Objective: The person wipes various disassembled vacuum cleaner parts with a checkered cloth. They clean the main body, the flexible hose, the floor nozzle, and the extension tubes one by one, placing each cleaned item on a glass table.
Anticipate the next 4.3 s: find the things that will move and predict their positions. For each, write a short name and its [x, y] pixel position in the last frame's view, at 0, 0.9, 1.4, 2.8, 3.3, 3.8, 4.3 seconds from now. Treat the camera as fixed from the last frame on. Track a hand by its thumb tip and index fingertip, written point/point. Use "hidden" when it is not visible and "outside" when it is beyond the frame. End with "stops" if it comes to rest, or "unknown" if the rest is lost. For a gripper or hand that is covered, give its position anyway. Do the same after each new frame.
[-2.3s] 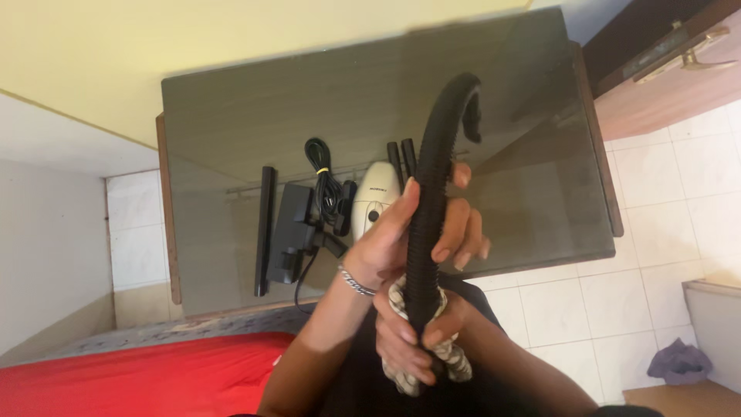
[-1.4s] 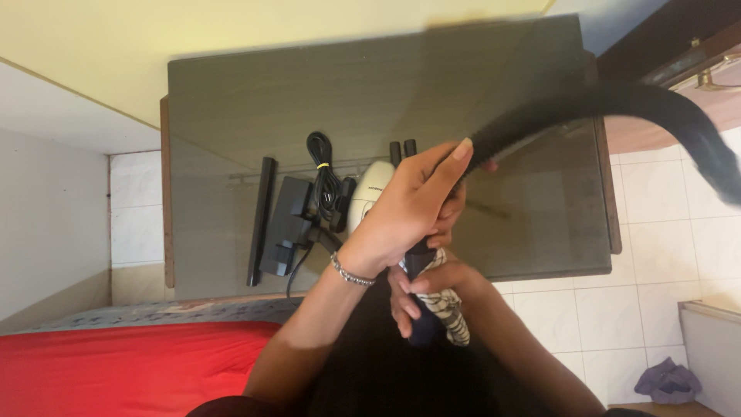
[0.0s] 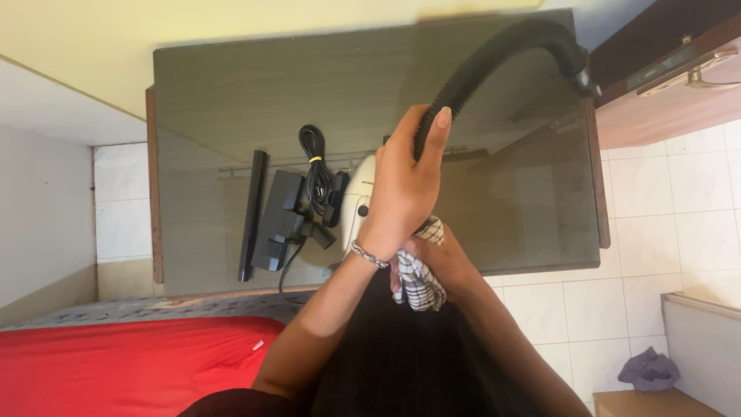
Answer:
black flexible vacuum hose: [457, 90] [435, 101] [436, 124] [418, 128] [427, 120] [410, 130] [410, 130]
checkered cloth: [419, 276] [435, 295] [470, 327] [457, 237] [446, 229] [331, 209] [270, 223]
black vacuum floor nozzle: [284, 221] [284, 221] [284, 221] [284, 221] [284, 221] [246, 225] [239, 212]
left hand: [443, 118]/[441, 120] [446, 106]/[447, 127] [457, 121]/[451, 139] [443, 213]/[414, 191] [434, 205]/[429, 203] [274, 230]/[261, 225] [266, 243]/[243, 216]
right hand: [408, 241]/[395, 242] [412, 278]/[412, 268] [451, 329]/[444, 314] [445, 241]/[451, 220] [434, 231]/[443, 211] [310, 209]/[312, 184] [271, 241]/[273, 207]

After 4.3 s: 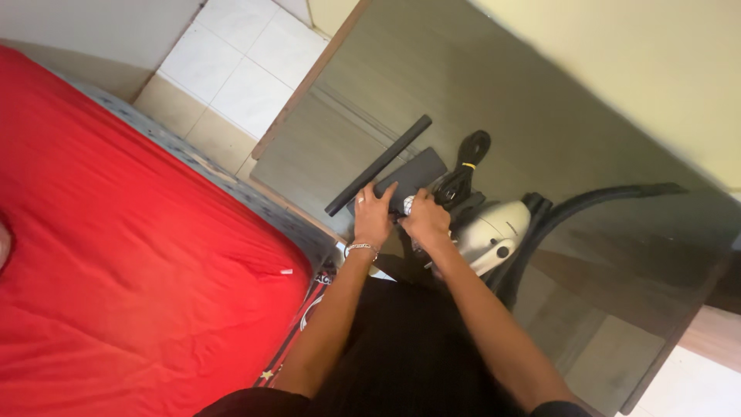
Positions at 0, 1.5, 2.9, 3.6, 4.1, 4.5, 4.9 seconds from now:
checkered cloth: [410, 205] [633, 279] outside outside outside outside outside
black vacuum floor nozzle: [408, 182] [532, 235] [690, 348] [732, 372] outside outside outside
left hand: [390, 218]/[395, 181] [509, 201]/[537, 222] [602, 374]/[661, 300] [603, 377]/[697, 318] [627, 385]/[722, 322] [629, 371]/[722, 308] [614, 396]/[715, 339]
right hand: [400, 221]/[424, 194] [695, 249]/[689, 221] outside outside outside outside outside

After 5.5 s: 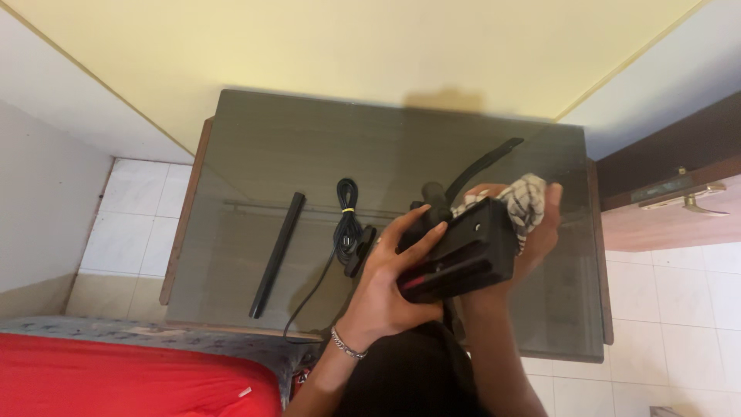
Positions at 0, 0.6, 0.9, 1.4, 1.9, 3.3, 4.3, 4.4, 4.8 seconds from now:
checkered cloth: [521, 203] [502, 230] [480, 231] [453, 217] [436, 203] [435, 201] [383, 204] [378, 220] [385, 263]
black vacuum floor nozzle: [459, 251] [445, 249] [429, 258] [411, 275] [395, 277] [398, 300] [405, 284] stops
left hand: [437, 308]/[447, 227] [435, 306]/[437, 219] [432, 301]/[430, 219] [408, 334]/[418, 267] [376, 273]/[390, 257] [379, 248]/[405, 263] [379, 247]/[384, 256] [373, 253]/[388, 265] [360, 261]/[385, 256]
right hand: [557, 196]/[494, 197] [539, 232]/[496, 206] [483, 239]/[477, 205] [475, 198]/[434, 207] [416, 211]/[423, 192] [426, 205]/[420, 184] [383, 210]/[389, 179] [382, 227]/[385, 190] [390, 279]/[385, 234]

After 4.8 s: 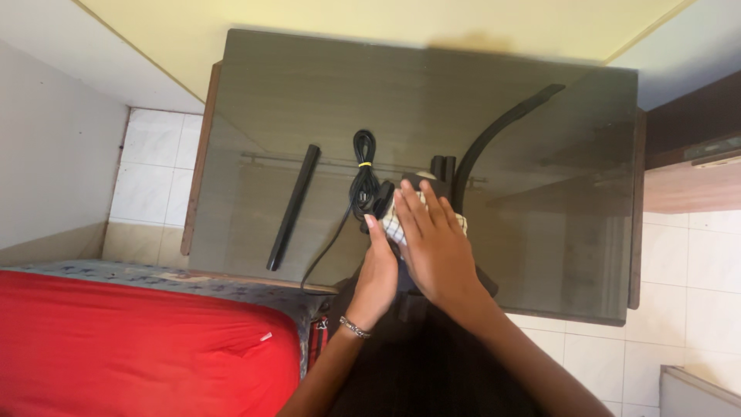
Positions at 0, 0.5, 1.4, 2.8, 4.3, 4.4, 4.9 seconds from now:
checkered cloth: [398, 222] [410, 275] [440, 297] [369, 259] [426, 229] [449, 207] [385, 203]
black vacuum floor nozzle: [415, 249] [411, 248] [358, 212] [333, 180] [318, 180] [321, 179] [327, 196]
left hand: [372, 221]/[397, 216] [368, 224]/[402, 225] [358, 199]/[341, 194] [343, 195]/[309, 168] [284, 165]/[284, 145] [290, 166]/[290, 145] [299, 182]/[292, 157]
right hand: [402, 239]/[399, 192] [400, 291]/[400, 252] [444, 291]/[454, 266] [363, 230]/[384, 232] [429, 237]/[432, 215] [448, 216]/[453, 190] [385, 219]/[382, 191]

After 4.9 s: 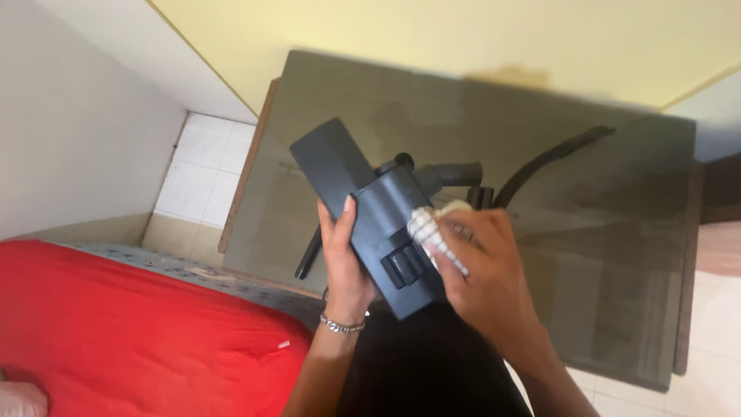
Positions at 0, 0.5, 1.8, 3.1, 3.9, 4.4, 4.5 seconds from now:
checkered cloth: [433, 232] [498, 204] [480, 282] [480, 282] [484, 265] [477, 252] [477, 250]
black vacuum floor nozzle: [373, 217] [397, 219] [428, 232] [403, 257] [427, 261] stops
left hand: [349, 200]/[344, 174] [380, 205]/[368, 176] [422, 225]/[426, 209] [343, 181]/[407, 240] [409, 210]/[443, 234] [408, 213]/[438, 217] [411, 213]/[441, 218]
right hand: [431, 248]/[432, 220] [494, 210]/[505, 186] [490, 249]/[460, 254] [477, 295]/[475, 261] [482, 265]/[492, 234] [461, 251]/[468, 218] [460, 247]/[465, 217]

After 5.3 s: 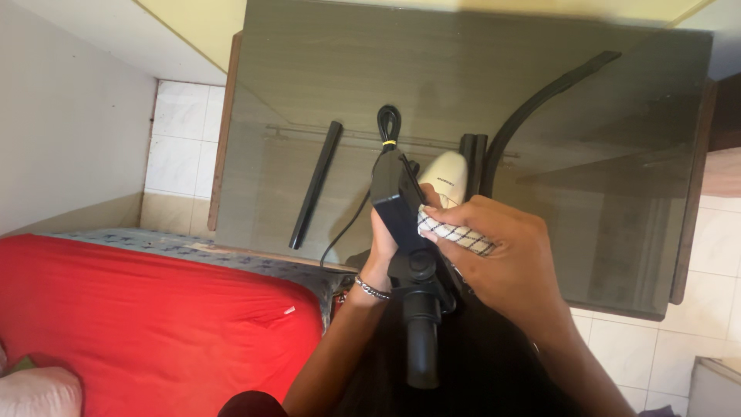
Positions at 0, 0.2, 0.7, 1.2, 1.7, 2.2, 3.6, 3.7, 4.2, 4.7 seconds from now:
checkered cloth: [454, 234] [453, 239] [456, 261] [468, 281] [480, 287] [494, 297] [471, 255] [467, 256] [459, 254] [466, 246]
black vacuum floor nozzle: [408, 232] [403, 230] [394, 236] [389, 229] [388, 227] [376, 221] [400, 230] [399, 230] [399, 234] [407, 239]
left hand: [401, 185]/[424, 201] [395, 181]/[417, 211] [387, 182]/[406, 206] [375, 186]/[400, 203] [374, 189]/[391, 199] [345, 149]/[364, 189] [404, 183]/[417, 211] [404, 184]/[420, 212] [409, 185]/[418, 218] [410, 184]/[432, 214]
right hand: [431, 236]/[435, 214] [430, 242]/[434, 220] [435, 267]/[442, 246] [458, 289]/[464, 272] [467, 292]/[468, 273] [487, 301]/[486, 285] [448, 257]/[460, 224] [446, 259]/[453, 227] [432, 257]/[442, 232] [439, 249]/[449, 223]

